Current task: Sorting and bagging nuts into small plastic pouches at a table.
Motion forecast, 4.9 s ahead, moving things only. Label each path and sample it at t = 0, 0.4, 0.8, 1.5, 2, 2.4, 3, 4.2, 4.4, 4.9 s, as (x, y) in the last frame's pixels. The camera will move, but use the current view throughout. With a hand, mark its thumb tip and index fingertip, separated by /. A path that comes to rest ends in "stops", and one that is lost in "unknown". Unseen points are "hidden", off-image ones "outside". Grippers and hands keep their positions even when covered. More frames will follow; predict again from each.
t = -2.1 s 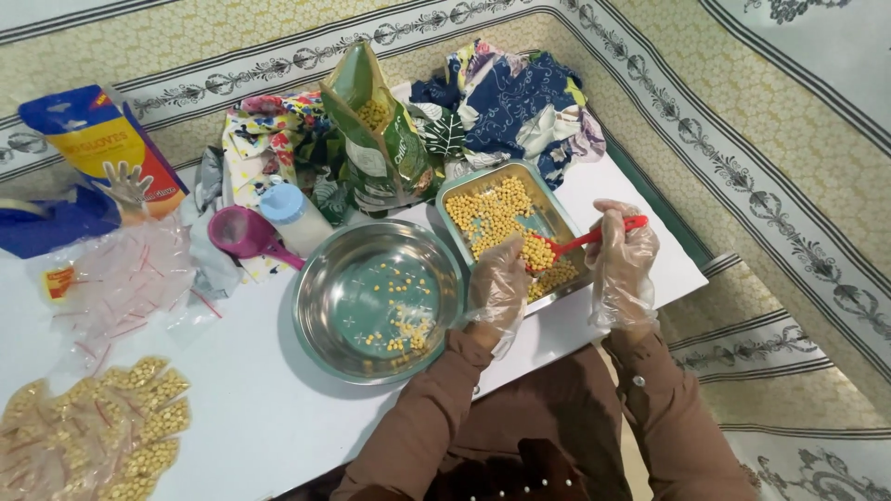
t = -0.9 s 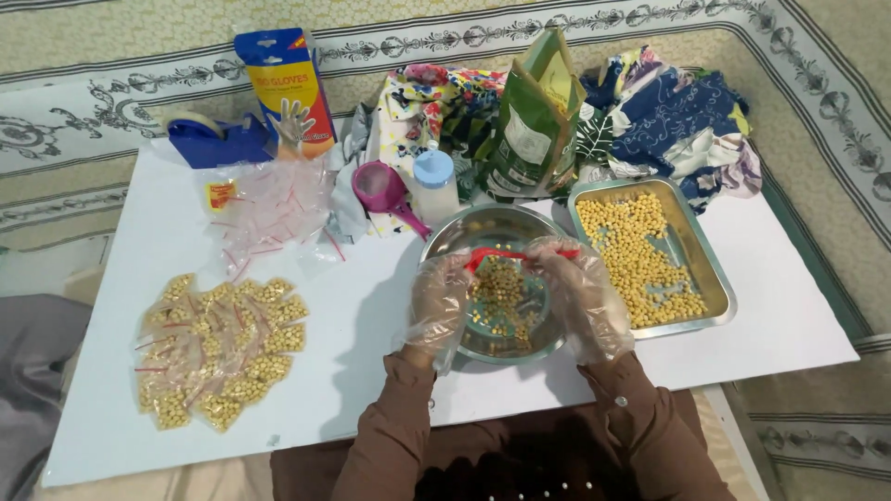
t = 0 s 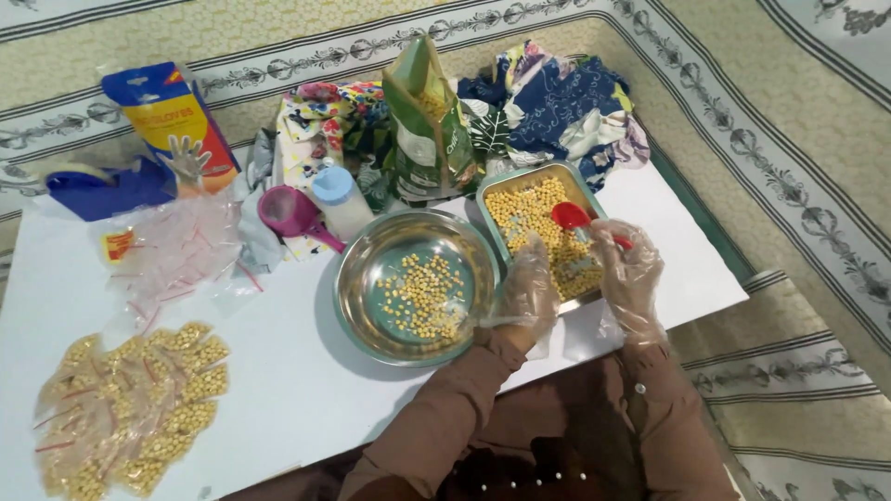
red plastic spoon: (583, 223) (581, 246) (593, 265) (606, 257) (576, 252) (449, 247) (401, 256) (581, 239) (601, 228) (601, 254)
left hand: (545, 280)/(544, 244) (554, 278)/(554, 265) (559, 284)/(556, 259) (559, 267)/(559, 248) (531, 269)/(528, 249) (419, 269)/(396, 236) (379, 282)/(367, 268) (544, 281)/(530, 240) (552, 295)/(537, 263) (550, 271)/(554, 269)
right hand: (598, 228)/(595, 225) (605, 247)/(597, 253) (614, 252)/(599, 263) (666, 231)/(646, 247) (635, 214)/(614, 228) (492, 219)/(477, 233) (456, 250)/(444, 257) (614, 234)/(604, 242) (618, 238)/(610, 240) (592, 259)/(595, 270)

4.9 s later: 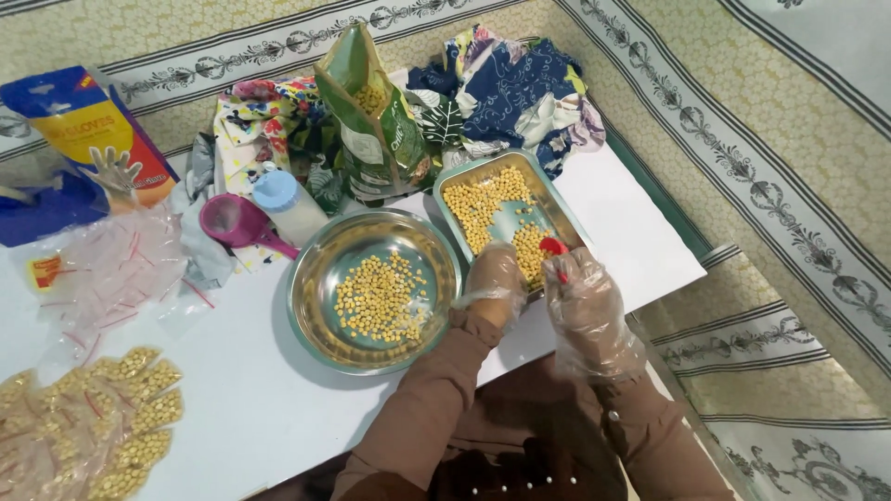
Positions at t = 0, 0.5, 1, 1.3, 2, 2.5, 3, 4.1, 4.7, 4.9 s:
red plastic spoon: (554, 252) (564, 255) (560, 249) (548, 242) (358, 265) (398, 263) (524, 188) (543, 252) (553, 256) (550, 248)
left hand: (509, 269)/(513, 267) (518, 252)/(508, 245) (504, 258)/(512, 250) (500, 254)/(501, 236) (343, 299)/(331, 273) (369, 288)/(359, 268) (509, 286)/(495, 257) (517, 273)/(507, 268) (515, 251)/(512, 240) (512, 248)/(507, 266)
right hand: (545, 258)/(550, 268) (604, 226)/(588, 244) (619, 213)/(604, 230) (601, 202)/(588, 223) (402, 248)/(397, 256) (454, 225)/(445, 243) (561, 187)/(556, 185) (557, 273)/(553, 276) (613, 220)/(588, 243) (616, 208)/(590, 233)

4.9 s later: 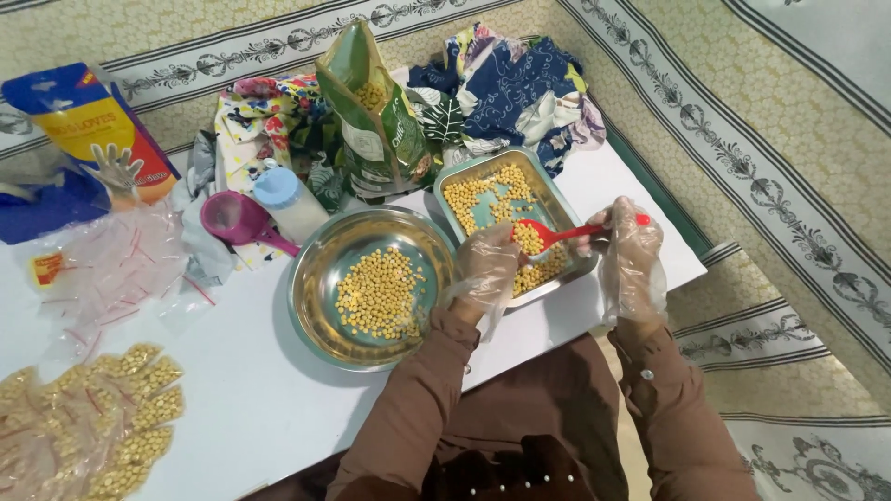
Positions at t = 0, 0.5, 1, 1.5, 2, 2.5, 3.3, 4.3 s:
red plastic spoon: (558, 235) (461, 221) (357, 265) (474, 188) (480, 204) (535, 203) (543, 247) (557, 227)
left hand: (519, 236)/(514, 255) (422, 246)/(412, 214) (331, 287)/(328, 272) (449, 256)/(433, 230) (482, 261)/(472, 206) (503, 269)/(494, 236) (522, 267)/(512, 264) (521, 241)/(512, 223)
right hand: (624, 195)/(598, 220) (518, 174)/(498, 205) (398, 252)/(390, 262) (510, 191)/(502, 199) (507, 208)/(503, 211) (555, 209)/(554, 214) (538, 247)/(540, 256) (601, 195)/(596, 202)

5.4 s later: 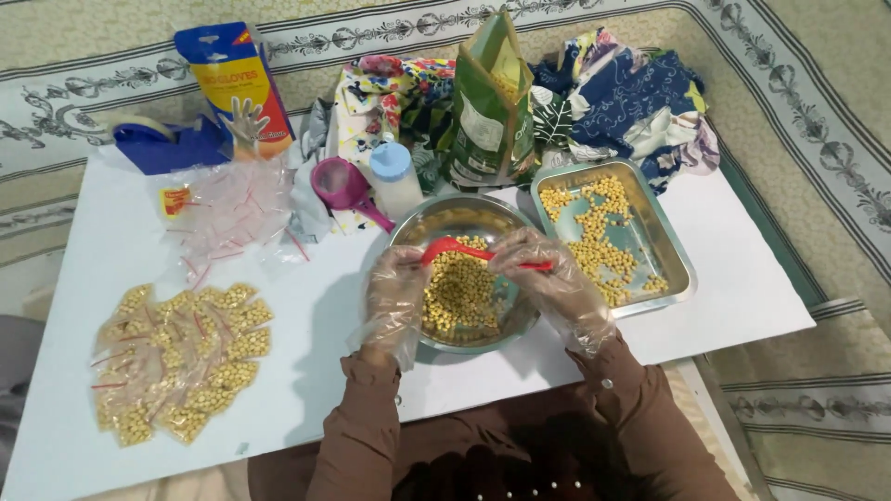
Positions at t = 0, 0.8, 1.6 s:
red plastic spoon: (471, 250) (621, 206) (609, 217)
left hand: (432, 267)/(422, 255) (611, 259)/(606, 234) (606, 257)/(606, 229)
right hand: (506, 266)/(498, 271) (627, 235)/(627, 228) (605, 247)/(605, 230)

